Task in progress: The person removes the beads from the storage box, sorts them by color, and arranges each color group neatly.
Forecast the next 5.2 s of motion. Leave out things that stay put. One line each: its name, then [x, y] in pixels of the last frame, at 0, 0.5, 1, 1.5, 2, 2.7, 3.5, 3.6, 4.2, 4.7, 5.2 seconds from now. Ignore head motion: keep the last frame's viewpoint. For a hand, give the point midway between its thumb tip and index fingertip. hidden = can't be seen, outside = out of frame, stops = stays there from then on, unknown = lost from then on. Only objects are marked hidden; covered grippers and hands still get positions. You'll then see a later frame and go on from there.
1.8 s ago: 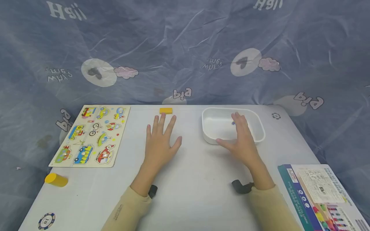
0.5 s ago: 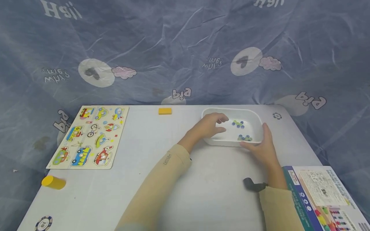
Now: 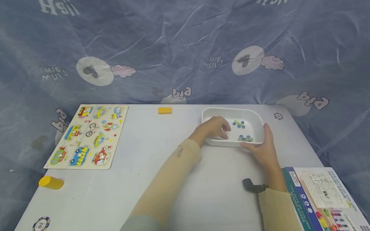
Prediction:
green glass bead: hidden hidden hidden hidden hidden hidden [247, 123] [244, 121] [180, 117] [143, 121] [135, 121]
left hand: [232, 135] [234, 139] [238, 139] [243, 139] [245, 139] [247, 139] [252, 125] [249, 124] [186, 119] [148, 121] [141, 122]

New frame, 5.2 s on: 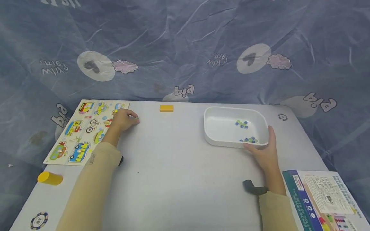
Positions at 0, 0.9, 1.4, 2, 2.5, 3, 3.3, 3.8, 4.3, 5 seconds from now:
blue glass bead: hidden hidden hidden hidden hidden hidden hidden [246, 139] [246, 139] [245, 131]
left hand: [142, 119] [141, 120] [150, 111] [226, 125] [248, 132] [249, 138] [248, 140] [249, 141] [248, 141] [250, 132]

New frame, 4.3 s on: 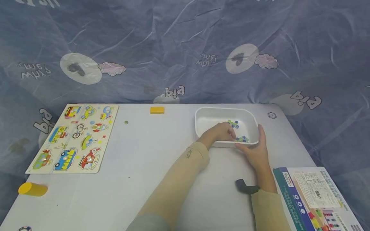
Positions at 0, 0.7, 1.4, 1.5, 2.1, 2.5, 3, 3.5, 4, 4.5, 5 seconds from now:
blue glass bead: [236, 139] [235, 130] [206, 119] [191, 122] [127, 142] [122, 143] stops
left hand: [239, 140] [240, 131] [210, 121] [195, 123] [132, 143] [126, 145] [124, 145] [127, 142] [175, 137] [225, 131] [239, 137]

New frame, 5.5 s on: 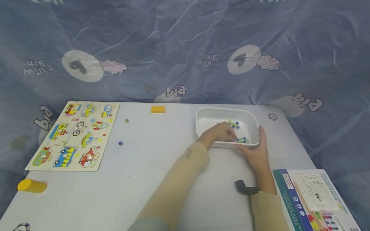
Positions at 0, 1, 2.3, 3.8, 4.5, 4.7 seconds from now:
green glass bead: [237, 140] [235, 140] [162, 114] [131, 120] stops
left hand: [240, 141] [238, 140] [167, 116] [136, 120] [137, 114] [149, 113]

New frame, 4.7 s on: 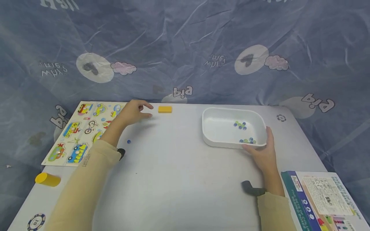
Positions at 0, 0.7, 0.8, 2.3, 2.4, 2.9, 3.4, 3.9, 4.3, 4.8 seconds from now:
blue glass bead: [241, 141] [241, 141] [241, 141] hidden hidden hidden [244, 141] [245, 127] [209, 124] [143, 130]
left hand: [157, 113] [233, 130] [240, 133] [246, 143] [246, 143] [247, 145] [248, 144] [249, 129] [214, 126] [148, 130]

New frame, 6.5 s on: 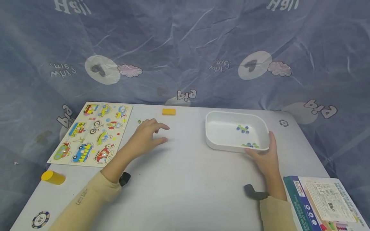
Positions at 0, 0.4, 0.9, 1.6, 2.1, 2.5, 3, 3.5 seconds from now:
green glass bead: [244, 145] [244, 145] [244, 145] [244, 145] [246, 144] [245, 144] [244, 144] [247, 129]
left hand: [172, 135] [208, 136] [230, 133] [252, 140] [251, 145] [250, 146] [249, 146] [251, 130]

